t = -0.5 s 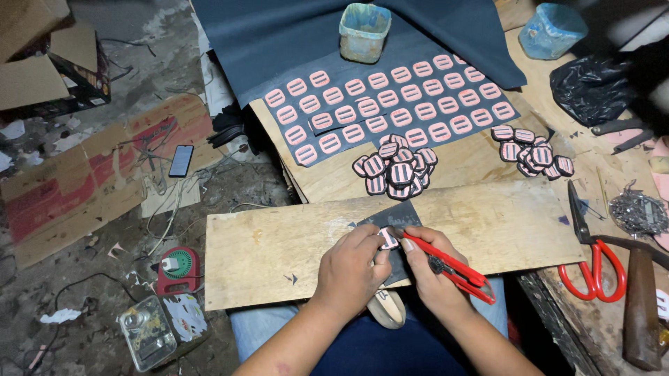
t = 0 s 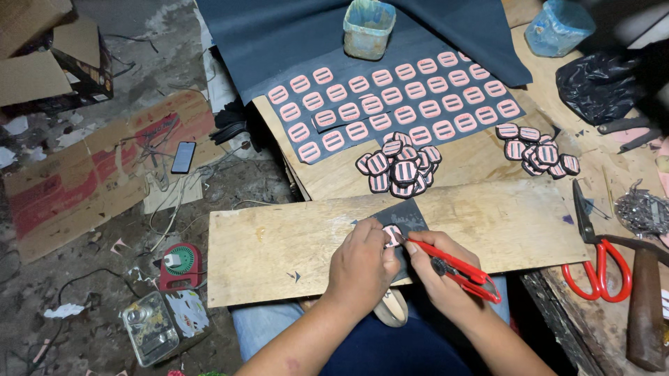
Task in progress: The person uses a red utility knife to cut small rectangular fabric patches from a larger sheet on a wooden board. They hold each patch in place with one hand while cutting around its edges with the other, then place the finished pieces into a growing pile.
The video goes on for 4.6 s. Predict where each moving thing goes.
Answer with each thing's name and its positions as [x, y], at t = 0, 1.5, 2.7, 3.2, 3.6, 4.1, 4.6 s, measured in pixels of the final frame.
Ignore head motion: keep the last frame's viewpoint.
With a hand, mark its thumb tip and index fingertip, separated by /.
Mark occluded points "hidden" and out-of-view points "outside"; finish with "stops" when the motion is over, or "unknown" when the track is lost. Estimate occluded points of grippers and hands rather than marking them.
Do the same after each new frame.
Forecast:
red utility knife: [452, 265] [444, 276] [463, 268] [443, 283] [426, 279] [451, 270] [465, 255]
pink and black fabric patch: [392, 236] [397, 233] [411, 170] [406, 170] stops
pink and black fabric patch: hidden hidden hidden hidden hidden [391, 206] [384, 237]
left hand: [390, 254]/[386, 239] [389, 247]/[384, 231] [396, 168]/[398, 157] [500, 161]/[510, 157] [503, 162]/[511, 152] [397, 209]/[389, 199] [375, 255]/[376, 236]
right hand: [412, 247]/[412, 237] [408, 257]/[410, 242] [430, 247]/[431, 232] [412, 262]/[414, 248] [408, 262]/[413, 248] [419, 252]/[421, 237] [429, 238]/[428, 225]

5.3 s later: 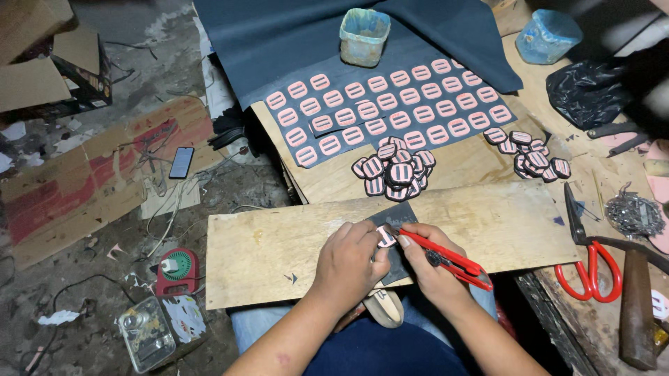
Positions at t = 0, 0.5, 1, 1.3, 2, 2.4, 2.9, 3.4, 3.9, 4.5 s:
red utility knife: [441, 256] [442, 263] [442, 271] [450, 270] [432, 279] [429, 281] [441, 276] [440, 282] [457, 268] [416, 279]
pink and black fabric patch: [386, 237] [387, 236] [387, 236] [390, 237] [388, 235] [389, 234] [393, 234] [394, 235] [414, 172] hidden
left hand: [383, 254]/[379, 241] [384, 253]/[382, 239] [385, 253]/[382, 240] [387, 254]/[384, 239] [385, 255]/[384, 241] [386, 254]/[383, 242] [384, 236]/[377, 219] [379, 238]/[375, 231] [398, 169]/[403, 161] [500, 159]/[517, 142]
right hand: [404, 241]/[405, 227] [405, 245]/[404, 235] [405, 250]/[407, 238] [412, 254]/[412, 242] [397, 254]/[400, 238] [396, 257]/[399, 244] [405, 256]/[410, 241] [404, 264]/[407, 249] [424, 247]/[424, 234] [391, 267]/[396, 256]

